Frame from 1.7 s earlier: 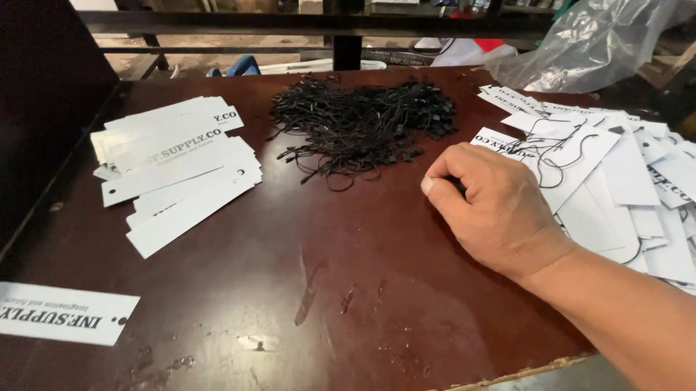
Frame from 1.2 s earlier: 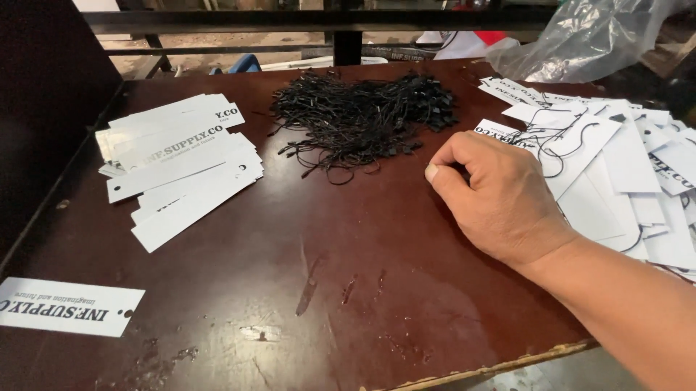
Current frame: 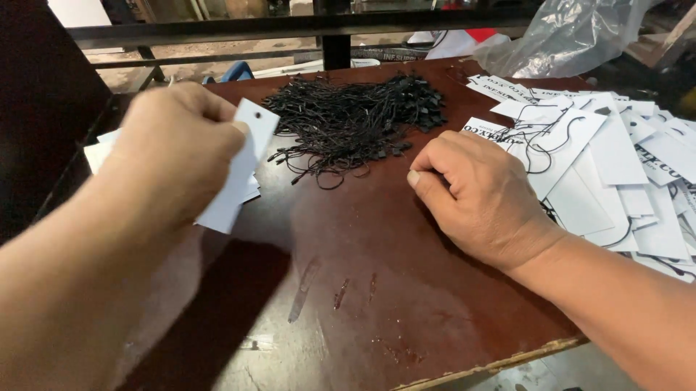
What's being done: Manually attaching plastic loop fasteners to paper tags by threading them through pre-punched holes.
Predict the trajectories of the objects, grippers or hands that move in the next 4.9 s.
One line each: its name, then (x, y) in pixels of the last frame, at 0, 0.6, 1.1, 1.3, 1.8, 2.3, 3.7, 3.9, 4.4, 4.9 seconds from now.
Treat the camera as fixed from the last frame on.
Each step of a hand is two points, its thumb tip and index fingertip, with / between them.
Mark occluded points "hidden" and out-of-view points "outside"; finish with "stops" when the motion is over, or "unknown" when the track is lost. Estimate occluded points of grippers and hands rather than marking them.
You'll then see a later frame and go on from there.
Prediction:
white printed paper tag: (239, 166) (384, 219) (383, 221) (404, 221) (431, 219) (430, 207) (435, 193) (435, 192) (454, 177) (460, 171)
black loop fastener: hidden (396, 171) (402, 174) (397, 171) (404, 163) (390, 156) (398, 149) (394, 148) (419, 134) (443, 155)
left hand: (234, 138)/(249, 143) (378, 195)/(398, 183) (387, 213)/(409, 178) (389, 172)/(404, 181) (391, 165)/(386, 182) (356, 150)/(359, 166) (362, 162)/(363, 181) (343, 153)/(350, 168) (320, 144)/(321, 166) (353, 173)/(360, 175)
right hand: (420, 169)/(427, 183) (407, 174)/(412, 180) (411, 177)/(411, 186) (403, 175)/(413, 188) (424, 164)/(423, 204) (423, 173)/(428, 187) (437, 159)/(448, 175) (438, 159)/(450, 175) (462, 144)/(465, 144) (482, 154)/(483, 131)

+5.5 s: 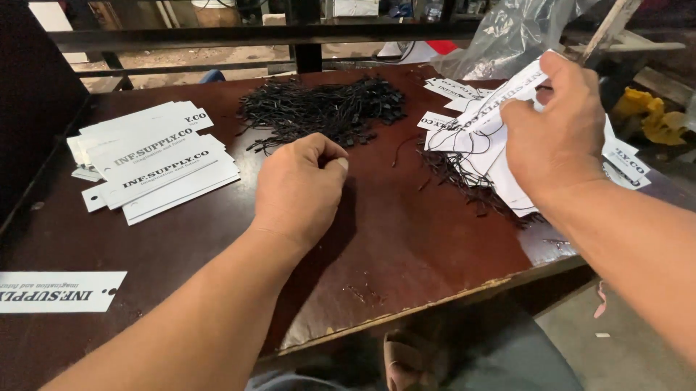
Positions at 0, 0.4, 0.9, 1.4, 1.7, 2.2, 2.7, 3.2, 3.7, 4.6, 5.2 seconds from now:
white printed paper tag: (502, 103) (505, 117) stops
black loop fastener: hidden hidden hidden hidden (396, 164) (392, 166) (402, 145) (404, 141) (410, 131) (400, 157) (396, 156)
left hand: (333, 166)/(347, 169) (314, 152)/(324, 145) (386, 184)/(370, 146) (387, 182)/(366, 165) (388, 183)/(362, 157) (369, 159)/(375, 161) (344, 152)/(350, 162) (344, 133)/(350, 143) (341, 129)/(348, 136) (384, 156)/(384, 156) (370, 156)/(374, 156)
right hand: (514, 105)/(544, 61) (492, 121)/(510, 74) (378, 139)/(370, 136) (382, 139)/(393, 149) (399, 125)/(409, 137) (411, 157)/(407, 153) (465, 138)/(459, 130) (460, 139)/(454, 134) (484, 131)/(474, 125) (414, 159)/(410, 173) (420, 156)/(415, 149)

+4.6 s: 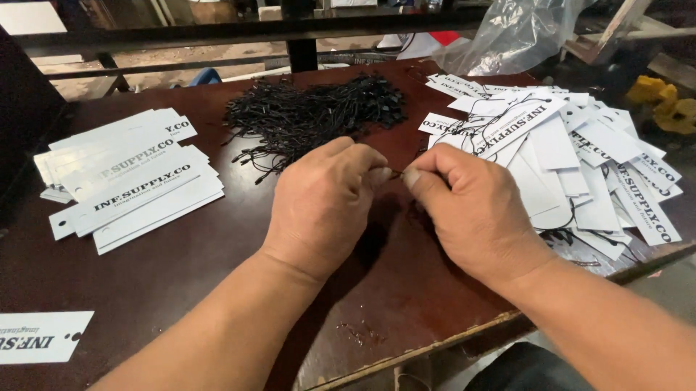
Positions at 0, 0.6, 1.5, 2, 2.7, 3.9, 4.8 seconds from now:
white printed paper tag: (138, 193) (138, 193) (138, 193) (138, 193) (134, 178) (65, 143) (187, 123)
black loop fastener: (397, 174) (393, 173) (386, 195) (413, 214) (410, 220) stops
left hand: (379, 173)/(379, 173) (364, 172)/(368, 172) (381, 184)/(388, 174) (224, 163)/(218, 154) (98, 195)/(62, 192) (34, 163)/(60, 183) (154, 143)/(171, 119)
right hand: (412, 176)/(408, 192) (420, 174)/(413, 165) (390, 201)/(402, 209) (415, 182)/(410, 197) (408, 185)/(409, 202) stops

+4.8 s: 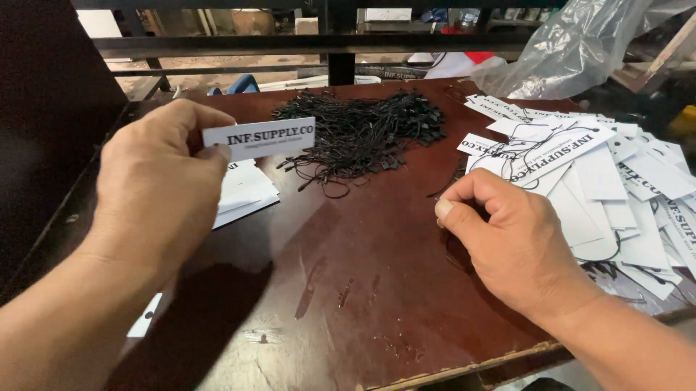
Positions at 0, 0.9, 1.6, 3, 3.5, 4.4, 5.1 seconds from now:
white printed paper tag: (259, 139) (436, 239) (440, 248) (462, 220) (465, 213) (492, 164) (502, 156)
black loop fastener: (447, 241) (430, 198) (439, 193) (418, 166) (412, 172) (472, 146) (492, 142)
left hand: (219, 151)/(234, 131) (416, 182)/(407, 180) (435, 199)/(440, 204) (376, 163)/(376, 175) (350, 152)/(341, 158) (373, 199)/(358, 219) (431, 234)/(430, 234)
right hand: (448, 207)/(449, 223) (438, 206)/(445, 222) (446, 196)/(451, 216) (462, 194)/(466, 206) (468, 189)/(477, 156) (489, 188)/(487, 154) (496, 180)/(513, 135)

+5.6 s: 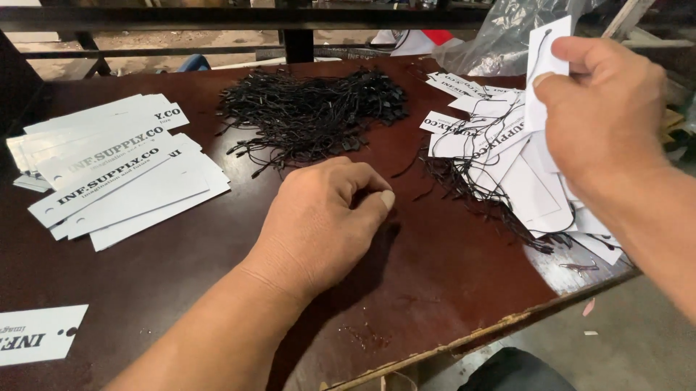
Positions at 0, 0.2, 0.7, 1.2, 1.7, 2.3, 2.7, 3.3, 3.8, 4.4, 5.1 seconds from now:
white printed paper tag: (546, 76) (522, 105) (490, 112) (461, 119) stops
black loop fastener: (537, 56) (526, 68) (501, 93) (481, 114) stops
black loop fastener: hidden hidden hidden hidden (359, 149) (356, 155) (383, 136) (366, 157) (370, 147) (378, 131) (361, 155)
left hand: (383, 196)/(385, 209) (373, 188)/(381, 202) (304, 144)/(320, 150) (319, 158)/(330, 160) (325, 164)/(333, 169) (348, 174)/(363, 146) (337, 157)/(349, 154) (351, 162)/(364, 158) (349, 156)/(354, 154) (325, 146)/(336, 144) (348, 159)/(358, 156)
right hand: (540, 84)/(557, 48) (539, 98)/(543, 74) (396, 148)/(379, 130) (360, 164)/(360, 134) (374, 160)/(381, 167) (374, 156)/(389, 164) (435, 128)/(425, 122) (368, 169)/(378, 173) (387, 147)/(383, 161) (434, 125)/(409, 123) (365, 165)/(361, 149)

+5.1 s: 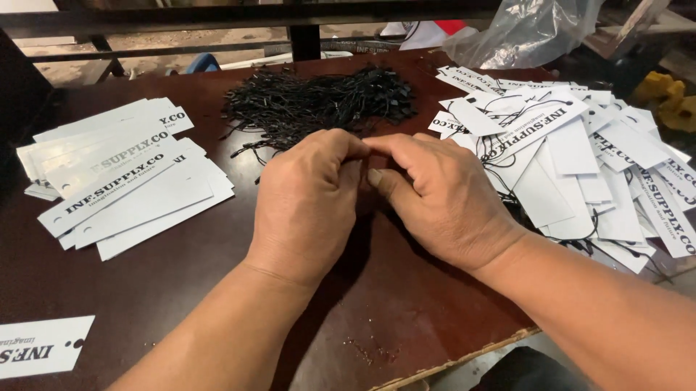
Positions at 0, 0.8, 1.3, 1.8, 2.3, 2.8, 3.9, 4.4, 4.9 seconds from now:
white printed paper tag: (111, 188) (111, 188) (111, 188) (111, 188) (111, 188) (111, 188) (271, 144) (361, 151) (356, 184)
black loop fastener: (367, 159) (374, 152) (362, 157) (365, 157) (367, 155) (369, 148) (368, 148) (378, 172) (388, 197)
left hand: (353, 164)/(364, 161) (344, 161)/(353, 157) (357, 166)/(357, 150) (357, 162)/(362, 149) (364, 164)/(369, 141) (213, 151)/(196, 136) (264, 180)/(249, 148) (331, 142)/(315, 128) (339, 131)/(345, 131)
right hand: (370, 171)/(366, 153) (401, 145)/(408, 165) (380, 176)/(374, 169) (372, 178)/(380, 185) (373, 179)/(383, 185) (390, 154)/(395, 174) (388, 153)/(391, 167) (384, 156)/(392, 166) (390, 152)/(397, 168)

